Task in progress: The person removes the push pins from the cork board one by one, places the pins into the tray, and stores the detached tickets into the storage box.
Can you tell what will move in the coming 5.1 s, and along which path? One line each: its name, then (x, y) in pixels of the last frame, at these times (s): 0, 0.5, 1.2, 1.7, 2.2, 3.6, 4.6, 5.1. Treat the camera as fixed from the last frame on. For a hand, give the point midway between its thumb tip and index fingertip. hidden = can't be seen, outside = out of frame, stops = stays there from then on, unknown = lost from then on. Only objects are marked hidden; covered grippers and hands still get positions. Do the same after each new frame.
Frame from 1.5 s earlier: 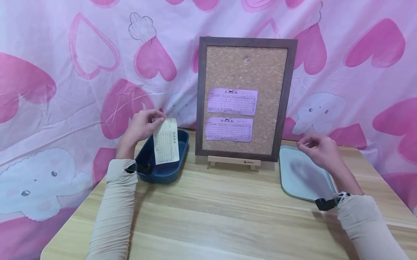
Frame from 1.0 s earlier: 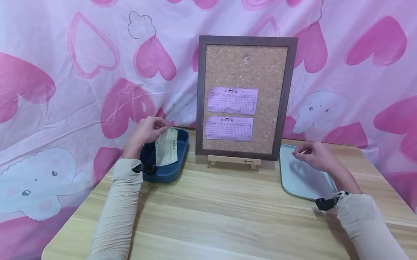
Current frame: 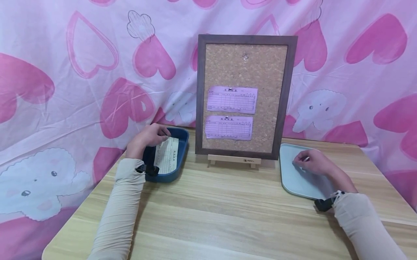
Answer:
left hand: (167, 137) (168, 135) (173, 122) (182, 111) (196, 109) (209, 96) stops
right hand: (298, 164) (297, 164) (298, 146) (299, 132) (285, 126) (241, 100) (233, 90) (232, 90)

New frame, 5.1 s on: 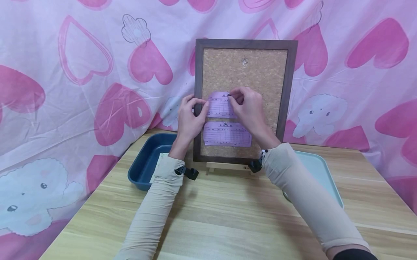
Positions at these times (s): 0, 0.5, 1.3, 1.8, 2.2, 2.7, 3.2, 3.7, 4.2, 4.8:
purple ticket: (226, 105) (227, 106) (227, 105) (230, 106) (229, 107) (225, 107) (221, 108) (213, 109) (203, 107) (190, 115)
push pin: (229, 95) (228, 95) (231, 97) (241, 99) (251, 102) (266, 107) (282, 116) (296, 132) (303, 141) (300, 148)
left hand: (207, 103) (208, 104) (208, 104) (207, 104) (206, 104) (201, 105) (196, 105) (188, 107) (178, 107) (165, 104)
right hand: (231, 95) (230, 96) (233, 99) (244, 100) (254, 102) (269, 108) (286, 117) (301, 134) (306, 143) (304, 152)

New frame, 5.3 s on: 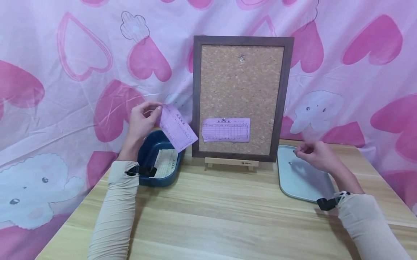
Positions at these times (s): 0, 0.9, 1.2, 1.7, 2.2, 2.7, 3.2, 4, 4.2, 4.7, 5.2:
purple ticket: (177, 128) (163, 149) (164, 155) (166, 156) (178, 155) stops
push pin: (295, 152) (294, 163) stops
left hand: (161, 106) (162, 131) (165, 138) (166, 139) (170, 134) (182, 124) (191, 118) (203, 119) stops
right hand: (298, 154) (297, 168) (298, 168) (298, 167) (299, 165) (297, 154) (290, 137) (259, 128) (247, 127) (229, 122) (225, 120)

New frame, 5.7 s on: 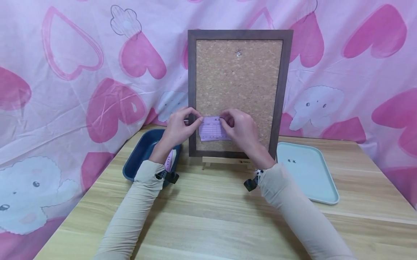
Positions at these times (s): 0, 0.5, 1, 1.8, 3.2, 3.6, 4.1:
purple ticket: (217, 129) (217, 129) (217, 129) (221, 129) (214, 124) (211, 122) (191, 126)
push pin: (220, 118) (220, 118) (220, 119) (231, 122) (278, 125) (293, 130) (304, 137)
left hand: (202, 119) (201, 119) (201, 119) (201, 118) (191, 114) (188, 114) (169, 116)
right hand: (221, 118) (221, 119) (221, 120) (233, 124) (282, 126) (297, 131) (308, 141)

